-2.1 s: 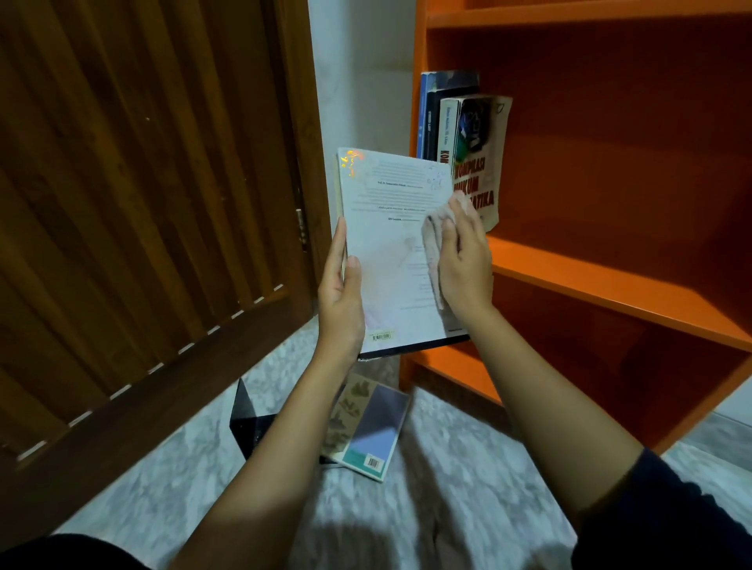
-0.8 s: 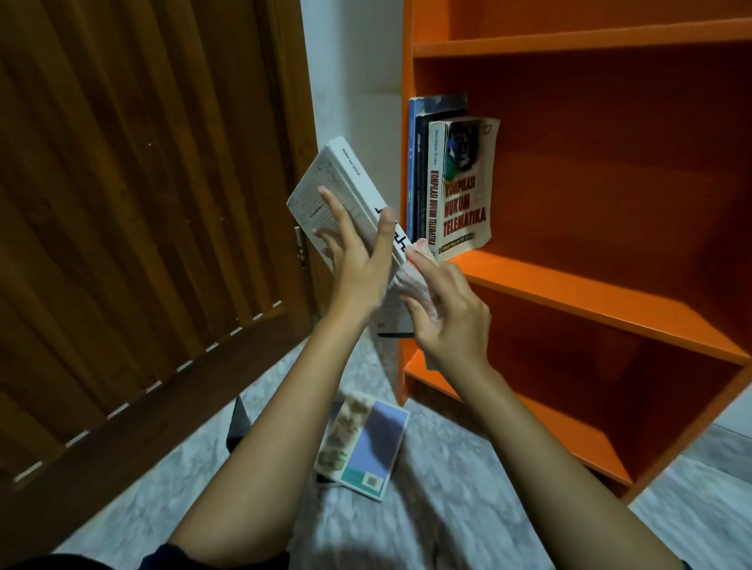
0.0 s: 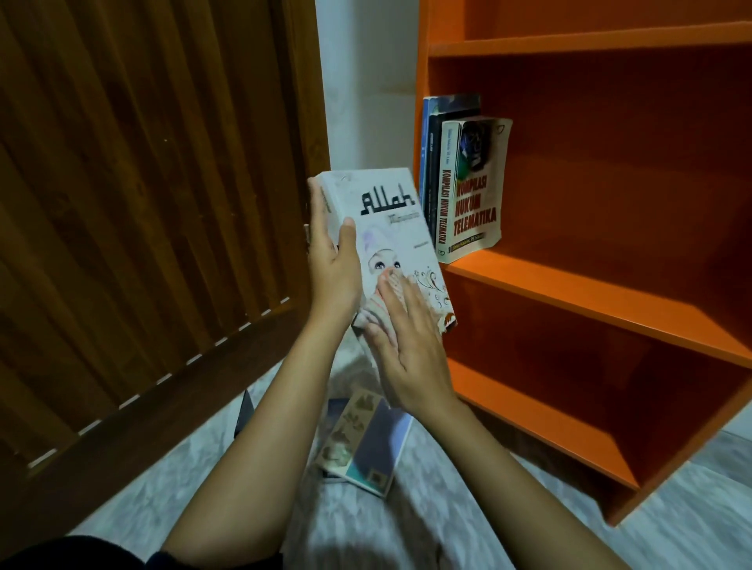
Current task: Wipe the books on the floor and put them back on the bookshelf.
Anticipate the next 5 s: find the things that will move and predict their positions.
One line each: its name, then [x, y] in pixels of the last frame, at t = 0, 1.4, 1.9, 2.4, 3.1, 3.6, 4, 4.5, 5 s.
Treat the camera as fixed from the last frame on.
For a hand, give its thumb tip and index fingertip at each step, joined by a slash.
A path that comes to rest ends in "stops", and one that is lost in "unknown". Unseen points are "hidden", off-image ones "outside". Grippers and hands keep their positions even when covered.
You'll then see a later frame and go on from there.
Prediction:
white book titled Allah: [388, 247] [392, 254] [369, 253] [347, 252] [345, 257] [414, 235] [500, 193] [482, 203] [481, 194]
pink and white cloth: [381, 308] [448, 308] [418, 313] [390, 317] [413, 336] [512, 273] [548, 208] [512, 217] [500, 211]
left hand: [345, 218]/[307, 182] [330, 226]/[312, 205] unknown
right hand: [369, 320]/[381, 272] [428, 334]/[415, 309] unknown

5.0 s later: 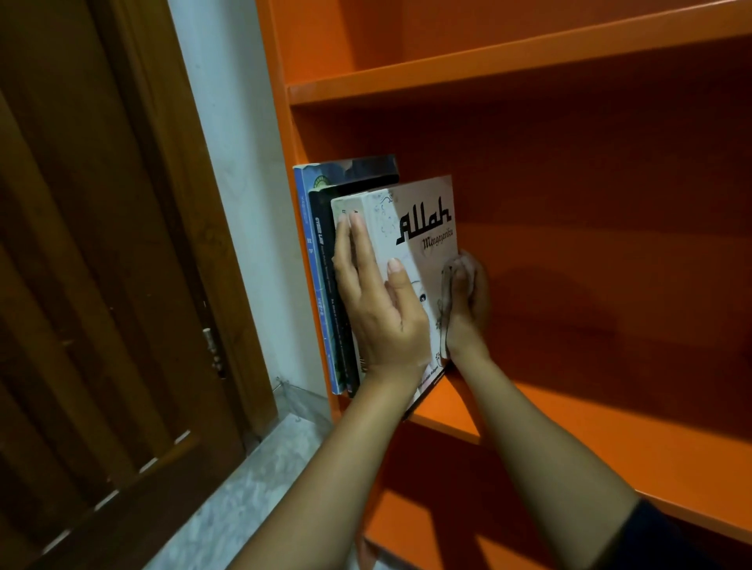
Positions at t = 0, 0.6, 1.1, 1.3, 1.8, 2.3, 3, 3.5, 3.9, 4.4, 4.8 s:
white book titled Allah: [417, 288] [421, 280] [421, 283] [422, 287] [419, 272] [418, 283] stops
pink and white cloth: [448, 306] [446, 297] [445, 311] [445, 315] [430, 351] outside outside outside outside outside outside
left hand: [388, 260]/[353, 222] [396, 287]/[360, 247] [398, 288]/[361, 246] [398, 292]/[360, 246] [393, 309]/[362, 249] outside/[317, 534] outside outside outside outside outside/[238, 538]
right hand: [454, 261]/[451, 265] [452, 282]/[456, 265] [448, 291]/[452, 273] [456, 296]/[457, 272] [445, 312]/[444, 284] [394, 548]/[387, 513] outside outside outside outside outside/[381, 514]

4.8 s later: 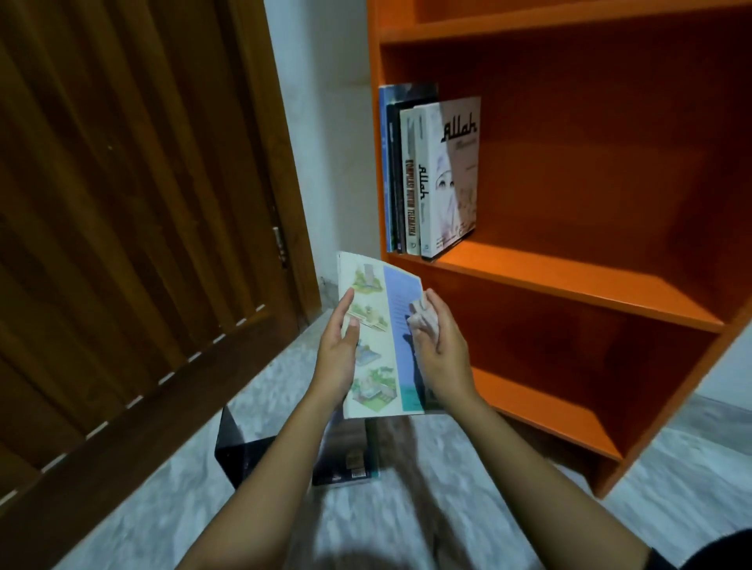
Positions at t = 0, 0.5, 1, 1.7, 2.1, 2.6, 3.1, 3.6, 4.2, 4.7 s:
pink and white cloth: [423, 321] [416, 342] [411, 282] [440, 281] [405, 304] [453, 334] [465, 352] [439, 319] [403, 330] [413, 294]
lavender garden book titled kolam hias: [385, 337] [394, 323] [417, 326] [407, 284] [396, 272] [404, 287] [399, 288] [385, 269] [405, 272] [435, 331]
left hand: [358, 317]/[356, 288] [367, 311]/[367, 278] [378, 301]/[384, 266] [392, 270]/[391, 234] [359, 270]/[352, 237] [373, 278]/[369, 240] [347, 271]/[354, 235] [397, 242]/[355, 206] [367, 256]/[339, 218] [403, 265]/[387, 210]
right hand: [416, 326]/[425, 290] [391, 352]/[390, 312] [399, 283]/[391, 243] [440, 263]/[441, 249] [382, 322]/[374, 282] [462, 291]/[469, 268] [451, 313]/[466, 278] [429, 309]/[439, 260] [393, 322]/[407, 276] [406, 281]/[414, 229]

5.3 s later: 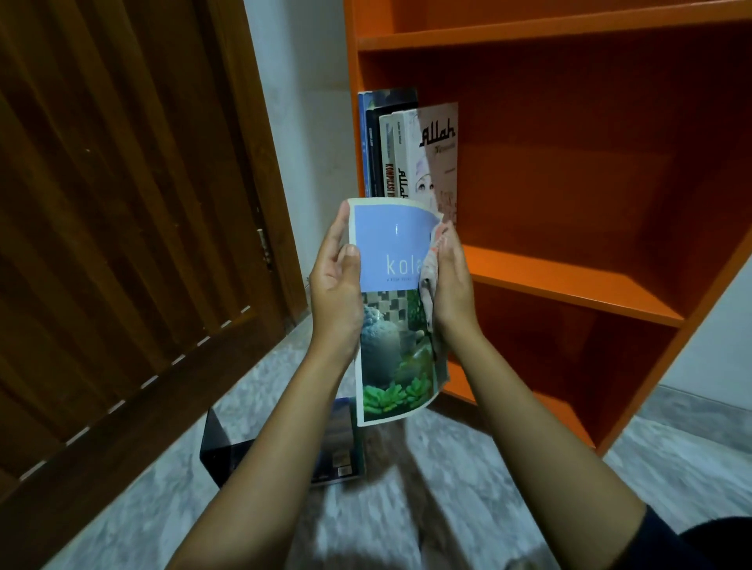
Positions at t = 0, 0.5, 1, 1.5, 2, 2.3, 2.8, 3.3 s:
pink and white cloth: [432, 264] [395, 325] [459, 310] [497, 228] [466, 226] [456, 221] [449, 222] [448, 220]
lavender garden book titled kolam hias: [396, 306] [384, 274] [412, 248] [466, 177] [446, 186] [437, 186] stops
left hand: [357, 243]/[345, 205] [322, 240]/[306, 208] [354, 202]/[339, 166] [425, 139]/[406, 95] [425, 169]/[415, 130] [415, 174]/[407, 140] [422, 185]/[402, 149] [421, 186]/[403, 152]
right hand: [439, 241]/[444, 223] [386, 327]/[394, 280] [467, 263]/[479, 235] [502, 184]/[513, 164] [471, 193]/[472, 179] [463, 189]/[461, 178] [456, 183]/[458, 174] [456, 188]/[463, 174]

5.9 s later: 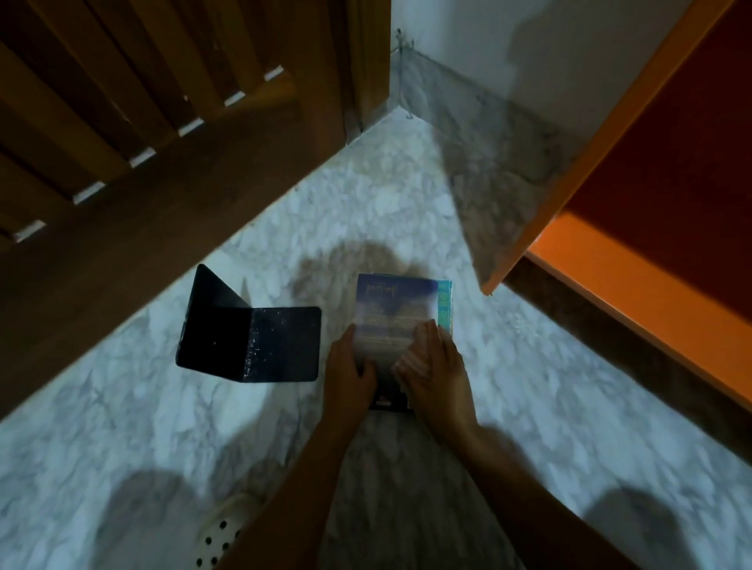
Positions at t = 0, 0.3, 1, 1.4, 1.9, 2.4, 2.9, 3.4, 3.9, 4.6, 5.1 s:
pink and white cloth: [414, 358] [418, 365] [603, 289] hidden hidden hidden hidden hidden hidden hidden hidden
blue paperback titled Sang Pemimpi: [394, 335] [396, 336] [591, 248] hidden hidden hidden hidden hidden hidden hidden hidden
right hand: [401, 364]/[423, 325] [405, 363]/[423, 330] [660, 275]/[658, 181] unknown

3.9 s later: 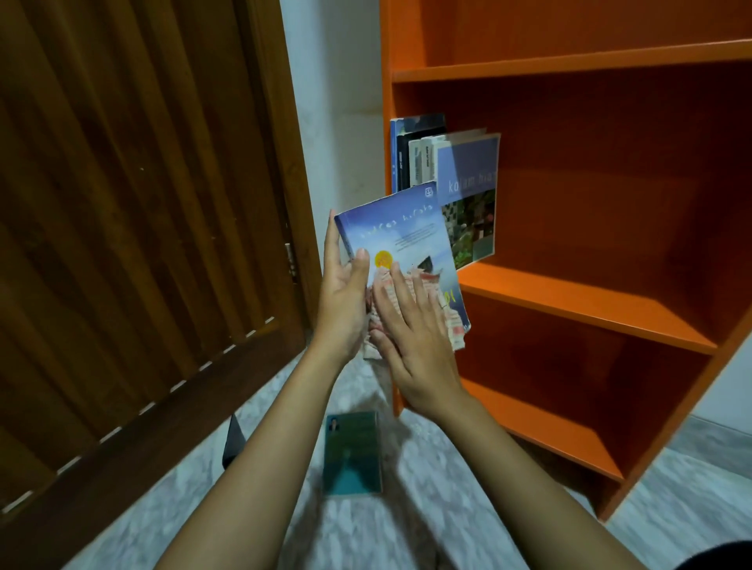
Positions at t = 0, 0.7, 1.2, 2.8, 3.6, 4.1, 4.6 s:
pink and white cloth: [405, 311] [418, 300] [501, 277] [485, 235] [483, 238] [482, 240] [474, 243]
blue paperback titled Sang Pemimpi: [399, 261] [389, 283] [457, 220] [461, 210] stops
left hand: [367, 250]/[343, 211] [345, 239]/[330, 210] [412, 177]/[395, 150] [460, 206]/[444, 175] unknown
right hand: [374, 324]/[377, 273] [429, 282]/[430, 252] [508, 245]/[513, 222] [483, 221]/[490, 205] unknown

